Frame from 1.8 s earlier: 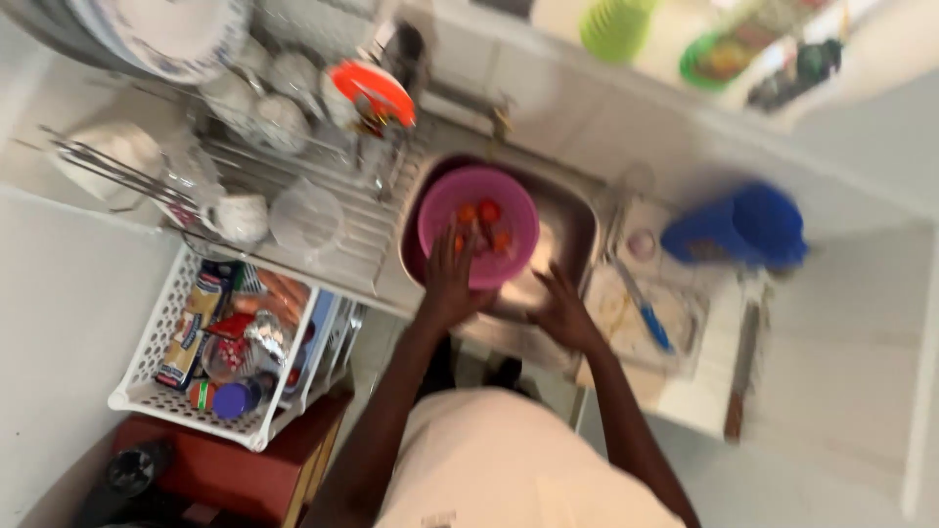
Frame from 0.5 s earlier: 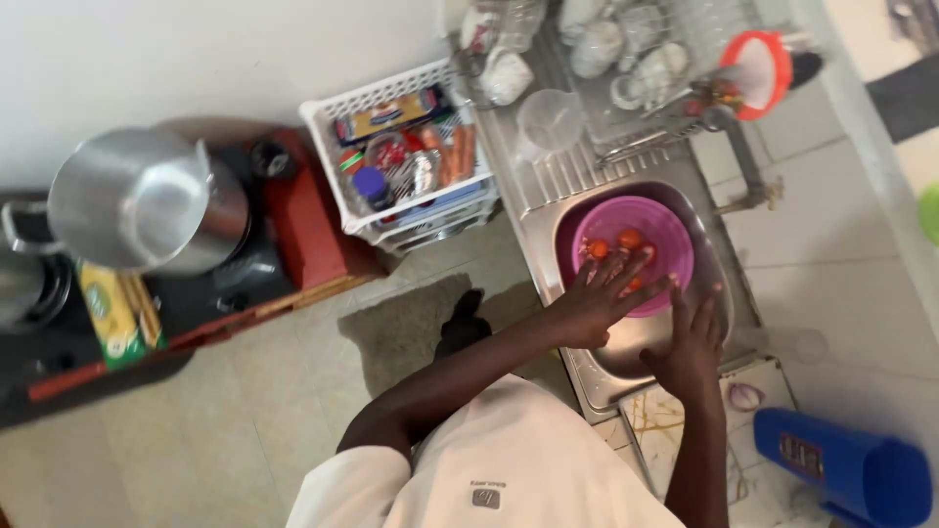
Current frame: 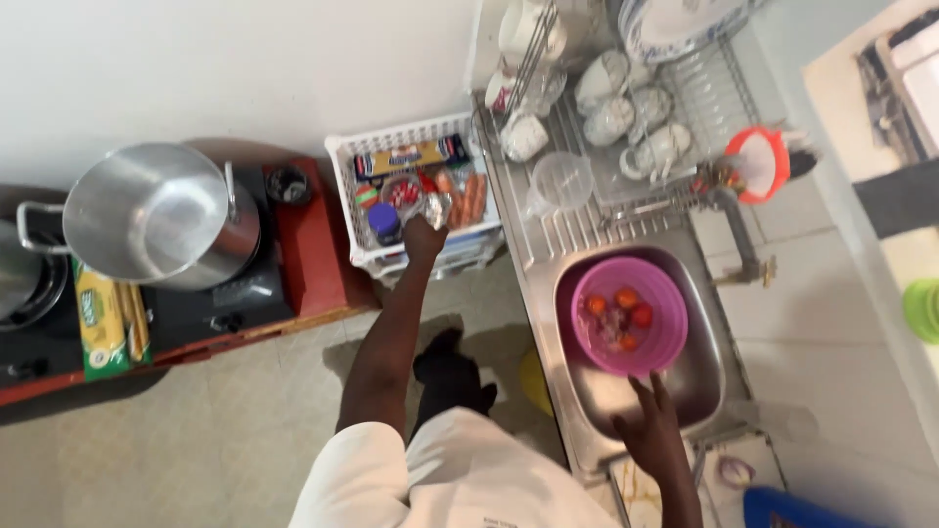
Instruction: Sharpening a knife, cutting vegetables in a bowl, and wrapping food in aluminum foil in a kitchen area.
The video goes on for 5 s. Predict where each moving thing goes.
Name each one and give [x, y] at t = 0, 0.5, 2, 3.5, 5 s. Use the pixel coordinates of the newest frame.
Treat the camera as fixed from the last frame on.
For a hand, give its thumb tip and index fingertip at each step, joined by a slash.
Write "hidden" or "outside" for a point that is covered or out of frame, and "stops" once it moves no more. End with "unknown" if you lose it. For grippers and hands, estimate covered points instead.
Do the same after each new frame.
aluminum foil packet: [433, 210] [433, 209] [605, 435] [708, 505] outside
blue-handled knife: [698, 472] [698, 472] [710, 500] outside outside
left hand: [449, 224]/[431, 228] [450, 219]/[427, 225] [654, 454]/[645, 428] [755, 476]/[770, 513] [829, 502]/[845, 525]
right hand: [613, 416]/[633, 374] [604, 377]/[621, 350] [658, 512]/[690, 512] [716, 523]/outside outside

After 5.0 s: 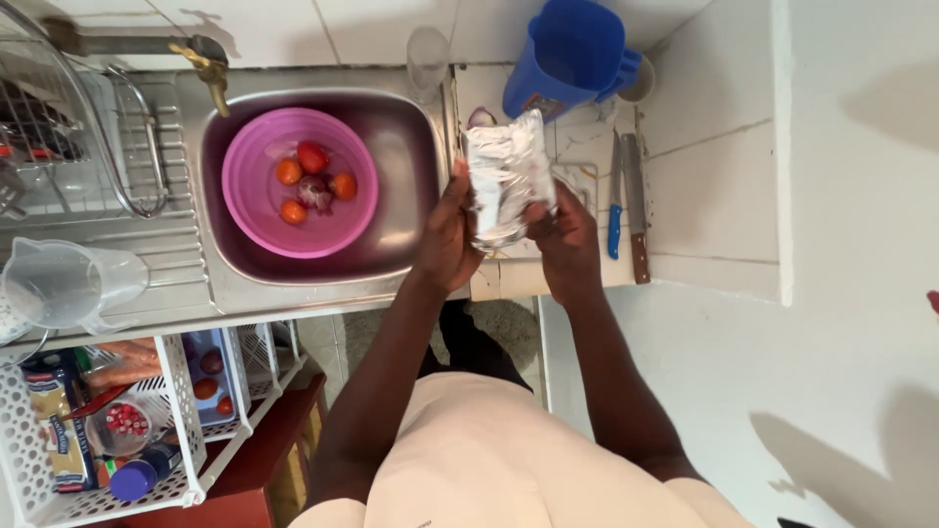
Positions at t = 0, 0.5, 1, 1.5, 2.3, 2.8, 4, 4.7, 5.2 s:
aluminum foil packet: [509, 180] [469, 188] [451, 187] [454, 192] [430, 188] [418, 190] [435, 179] [433, 195] [450, 206]
left hand: [460, 166]/[499, 134] [419, 176]/[458, 143] [425, 188]/[426, 135] [457, 219]/[433, 138] [409, 189]/[424, 132] [392, 181]/[409, 133] [401, 193]/[397, 161] [418, 220]/[420, 144] [435, 232]/[433, 164]
right hand: [535, 206]/[531, 177] [497, 230]/[501, 204] [498, 205]/[498, 199] [499, 196]/[506, 175] [472, 202]/[470, 169] [432, 221]/[430, 204] [482, 214]/[493, 188] [469, 226]/[479, 209] [490, 207]/[488, 201]

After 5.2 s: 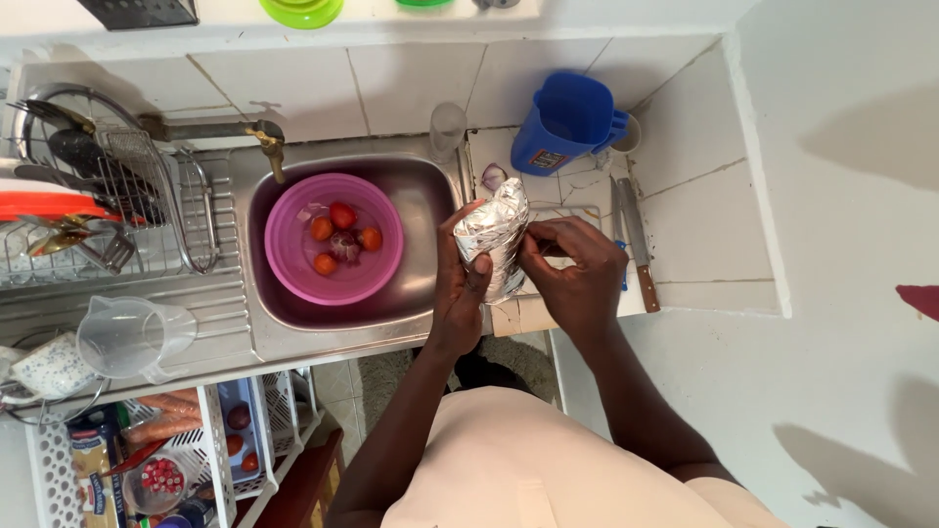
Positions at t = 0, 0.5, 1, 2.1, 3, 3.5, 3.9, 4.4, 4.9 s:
aluminum foil packet: [493, 238] [504, 247] [480, 244] [488, 243] [491, 271] [502, 277] [460, 268] [469, 280] [444, 274]
left hand: [484, 258]/[477, 204] [515, 278]/[499, 212] [483, 273]/[482, 204] [495, 267]/[478, 206] [517, 301]/[496, 266] [525, 307]/[503, 257] [465, 260]/[452, 225] [496, 307]/[471, 242] [471, 295]/[444, 229]
right hand: [525, 237]/[524, 232] [526, 246]/[542, 237] [501, 269]/[487, 252] [524, 240]/[509, 231] [512, 255]/[499, 250] [511, 254]/[504, 259] [505, 259]/[488, 254] [512, 257]/[495, 261] [505, 270]/[479, 254]

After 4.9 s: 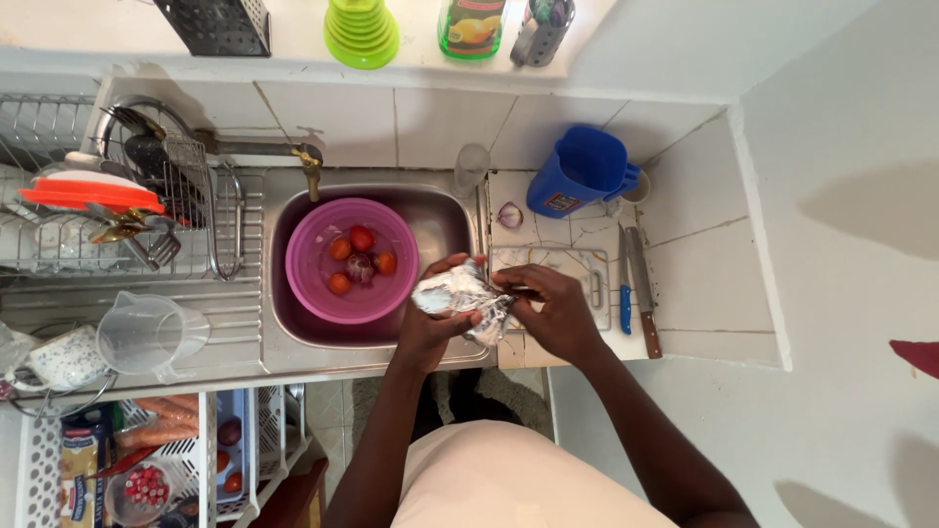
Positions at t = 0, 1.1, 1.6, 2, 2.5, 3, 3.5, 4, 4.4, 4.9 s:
aluminum foil packet: [462, 299] [529, 295] [522, 295] [517, 288] [504, 306] [494, 316] [500, 309] [509, 305] [455, 264] [432, 291]
thin clear plastic strip: hidden hidden hidden hidden [596, 259] [625, 282] [534, 307] [534, 318] [519, 325] [599, 282]
left hand: [487, 320]/[465, 257] [530, 325]/[539, 282] [510, 302]/[529, 284] [496, 265]/[508, 266] [502, 301]/[511, 268] [478, 306]/[486, 281] [494, 286]/[501, 273] [491, 257]/[510, 271] [439, 239]/[439, 240] [401, 258]/[433, 251]
right hand: [519, 299]/[496, 282] [567, 306]/[548, 291] [564, 294]/[548, 293] [544, 302]/[531, 304] [600, 270]/[614, 281] [632, 274]/[620, 288] [529, 306]/[526, 320] [535, 307]/[567, 321] [514, 331]/[540, 354] [590, 261]/[595, 256]

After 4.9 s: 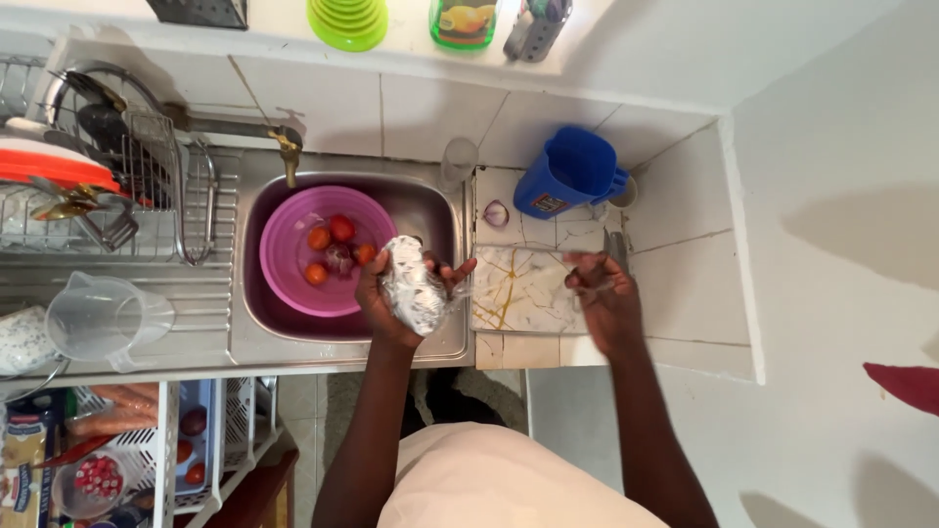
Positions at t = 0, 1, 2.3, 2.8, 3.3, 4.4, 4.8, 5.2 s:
aluminum foil packet: [412, 286] [402, 333] [396, 276] [368, 275] [370, 288] [417, 288] [421, 303] [433, 314]
thin clear plastic strip: [584, 289] [622, 292] hidden hidden [323, 245] stops
left hand: [381, 249]/[416, 245] [394, 306]/[406, 296] [350, 240]/[384, 225] [330, 252]/[370, 229] [321, 256]/[384, 234] [421, 267]/[414, 259] [434, 280]/[432, 267] [448, 289]/[456, 276]
right hand: [577, 267]/[582, 261] [656, 261]/[657, 271] [400, 298]/[403, 268] [453, 290]/[438, 241] [404, 285]/[404, 274] [444, 289]/[422, 264] [442, 291]/[425, 277] [452, 286]/[449, 290]

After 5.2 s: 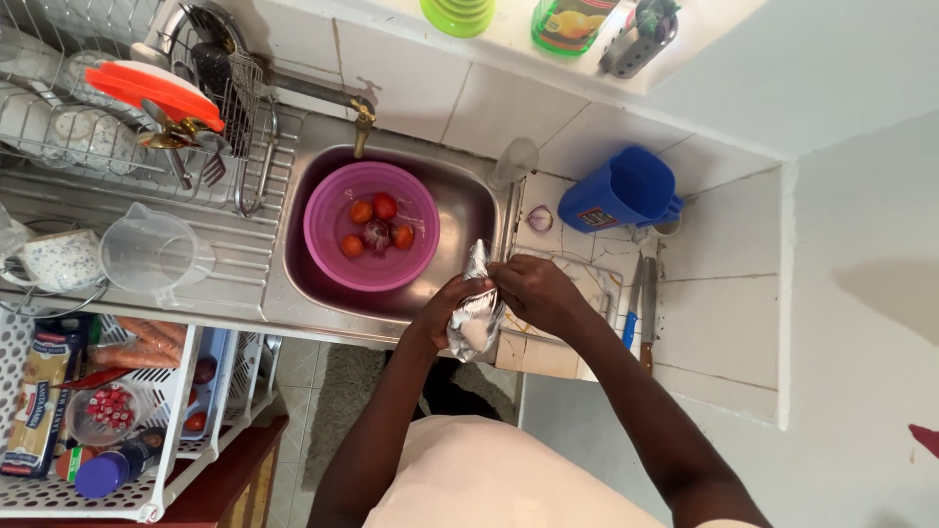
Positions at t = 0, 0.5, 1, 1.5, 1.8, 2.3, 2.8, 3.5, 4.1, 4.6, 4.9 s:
aluminum foil packet: [475, 305] [486, 268] [490, 299] [463, 302] [469, 310] [471, 297] [482, 283] [485, 284] [471, 278] stops
left hand: [494, 284]/[501, 273] [504, 292]/[489, 230] [483, 316]/[501, 273] [452, 327]/[482, 282] [473, 317]/[500, 273] [460, 283]/[475, 252] [503, 313]/[477, 243] [497, 298]/[478, 247] [486, 289]/[460, 241] [485, 293]/[466, 243] [494, 296]/[477, 244]
right hand: [500, 282]/[497, 285] [513, 282]/[504, 244] [525, 298]/[518, 292] [593, 258]/[573, 231] [500, 291]/[496, 269] [490, 290]/[494, 273] [511, 288]/[508, 287] [507, 291]/[510, 293] [498, 285]/[499, 289] [493, 296]/[495, 302] [496, 288]/[506, 293]

